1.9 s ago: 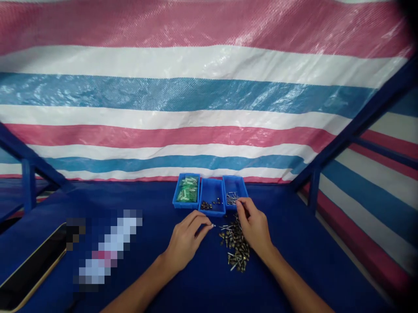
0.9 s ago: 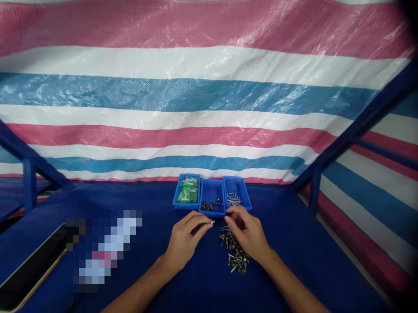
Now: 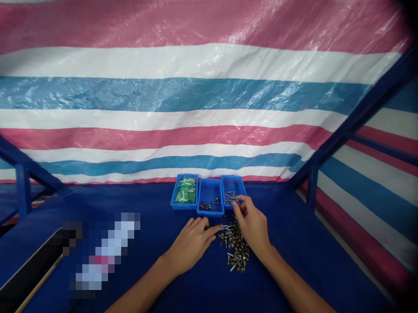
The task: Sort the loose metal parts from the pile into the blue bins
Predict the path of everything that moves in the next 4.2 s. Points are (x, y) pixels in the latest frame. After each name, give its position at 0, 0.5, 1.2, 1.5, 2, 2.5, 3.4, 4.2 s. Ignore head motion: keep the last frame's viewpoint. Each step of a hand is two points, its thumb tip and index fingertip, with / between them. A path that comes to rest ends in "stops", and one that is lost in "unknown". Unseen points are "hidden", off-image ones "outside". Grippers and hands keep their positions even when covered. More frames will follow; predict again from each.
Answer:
silver screw: hidden hidden (217, 228) (218, 228) (207, 222) (207, 223) (212, 215) (210, 214)
silver screw: hidden hidden hidden hidden hidden (223, 226) (220, 221) (221, 208)
left hand: (213, 236)/(222, 228) (217, 233)/(217, 233) (211, 230)/(221, 222) (210, 227)/(217, 228) (204, 222)/(204, 224) (204, 222)/(202, 228) (205, 221)/(211, 218) (202, 219)/(206, 215)
right hand: (236, 203)/(237, 200) (237, 204)/(236, 201) (239, 203)/(237, 201) (239, 203)/(236, 202) (229, 220)/(227, 224) (230, 226)/(228, 223) (226, 221)/(226, 225) (228, 211)/(226, 214)

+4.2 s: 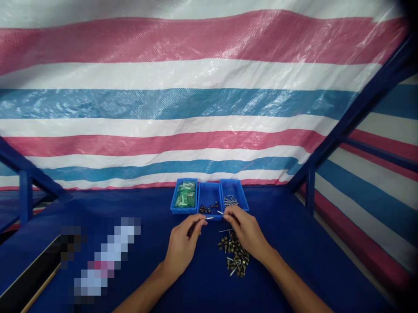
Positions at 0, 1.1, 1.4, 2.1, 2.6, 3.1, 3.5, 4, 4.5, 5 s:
silver screw: (209, 218) (214, 225) (220, 209) (234, 206) hidden hidden hidden hidden hidden hidden
silver screw: (220, 212) (215, 236) (215, 236) (217, 233) (214, 226) (214, 226) (217, 215) (232, 213) (237, 212) (233, 199)
left hand: (201, 223)/(206, 219) (208, 227)/(211, 227) (210, 231)/(211, 225) (211, 235)/(213, 236) (209, 230)/(215, 228) (210, 229)/(214, 227) (206, 226)/(207, 214) (211, 234)/(218, 231) (215, 241)/(228, 233) (213, 242)/(228, 236)
right hand: (227, 215)/(225, 218) (221, 226)/(217, 226) (230, 213)/(227, 213) (234, 208)/(233, 207) (220, 229)/(216, 225) (220, 228)/(216, 228) (226, 221)/(220, 220) (238, 214)/(230, 213) (240, 211)/(232, 213) (239, 206)/(238, 210)

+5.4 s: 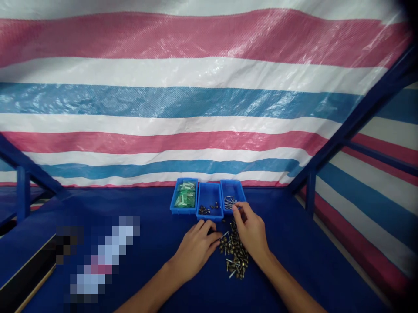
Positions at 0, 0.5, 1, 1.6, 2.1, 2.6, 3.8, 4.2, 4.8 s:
silver screw: (225, 235) hidden hidden (215, 236) (214, 229) (218, 225) (228, 212) (221, 218) (220, 214)
left hand: (217, 242)/(222, 238) (217, 247)/(225, 244) (219, 251)/(225, 246) (210, 233)/(210, 237) (208, 229)/(210, 232) (209, 231)/(212, 225) (210, 233)/(213, 235) (213, 239)/(215, 240) (217, 249)/(219, 241)
right hand: (235, 207)/(233, 208) (235, 207)/(232, 209) (234, 208)/(231, 210) (237, 207)/(232, 210) (220, 227)/(220, 224) (219, 225)/(217, 226) (230, 210)/(228, 210) (224, 218)/(226, 221) (228, 217)/(223, 217)

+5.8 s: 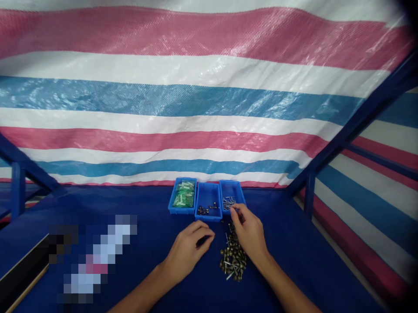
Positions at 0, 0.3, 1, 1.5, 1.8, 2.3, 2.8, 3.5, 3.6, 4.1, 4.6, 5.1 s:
bronze round-headed tack: (216, 233) (215, 229) (208, 228) (210, 227) (198, 213) (184, 220) (172, 227) (177, 243) (181, 242) (219, 245) (214, 239) (200, 224)
left hand: (212, 237)/(216, 238) (215, 234)/(211, 235) (211, 229)/(209, 229) (208, 226)/(210, 230) (197, 217)/(198, 215) (190, 212)/(193, 210) (172, 212)/(168, 220) (170, 248)/(174, 243) (176, 242)/(179, 239) (213, 243)/(216, 247) (209, 237)/(211, 245) (202, 219)/(203, 235)
right hand: (234, 209)/(231, 210) (235, 209)/(231, 210) (234, 210)/(230, 210) (234, 210)/(230, 211) (229, 213)/(228, 218) (225, 222)/(223, 224) stops

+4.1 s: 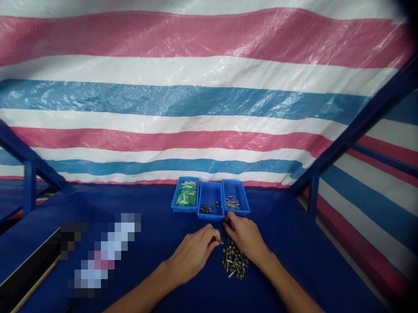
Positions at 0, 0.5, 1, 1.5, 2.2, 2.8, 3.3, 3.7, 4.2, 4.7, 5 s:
bronze round-headed tack: (221, 243) (216, 237) (202, 222) (199, 217) hidden hidden hidden hidden hidden hidden hidden
left hand: (215, 241)/(218, 244) (211, 234)/(213, 243) (204, 217)/(205, 233) (199, 214)/(203, 226) (203, 218)/(202, 211) (209, 231)/(212, 222) (211, 235)/(215, 229) stops
right hand: (227, 223)/(227, 224) (226, 222)/(226, 222) (225, 221)/(226, 222) (226, 221)/(225, 222) (235, 214)/(231, 210) (236, 211)/(231, 202) (238, 212)/(231, 216) (232, 214)/(227, 216) (231, 213)/(227, 216) (231, 213)/(227, 215) (235, 206)/(232, 206)

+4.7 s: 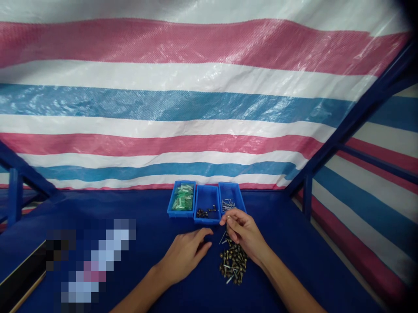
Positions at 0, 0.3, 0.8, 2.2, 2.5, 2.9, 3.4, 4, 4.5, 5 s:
left hand: (208, 243)/(213, 235) (209, 243)/(213, 235) (209, 244)/(214, 239) (212, 251)/(222, 240) (214, 254)/(224, 241) (215, 257)/(223, 247) (216, 254)/(222, 245) (211, 245)/(216, 242) (212, 242)/(212, 244) (212, 242)/(209, 242)
right hand: (228, 217)/(224, 219) (232, 209)/(229, 210) (224, 219)/(221, 220) (220, 218)/(224, 227) (221, 221)/(225, 231) (228, 220)/(229, 228) (225, 220)/(225, 228) stops

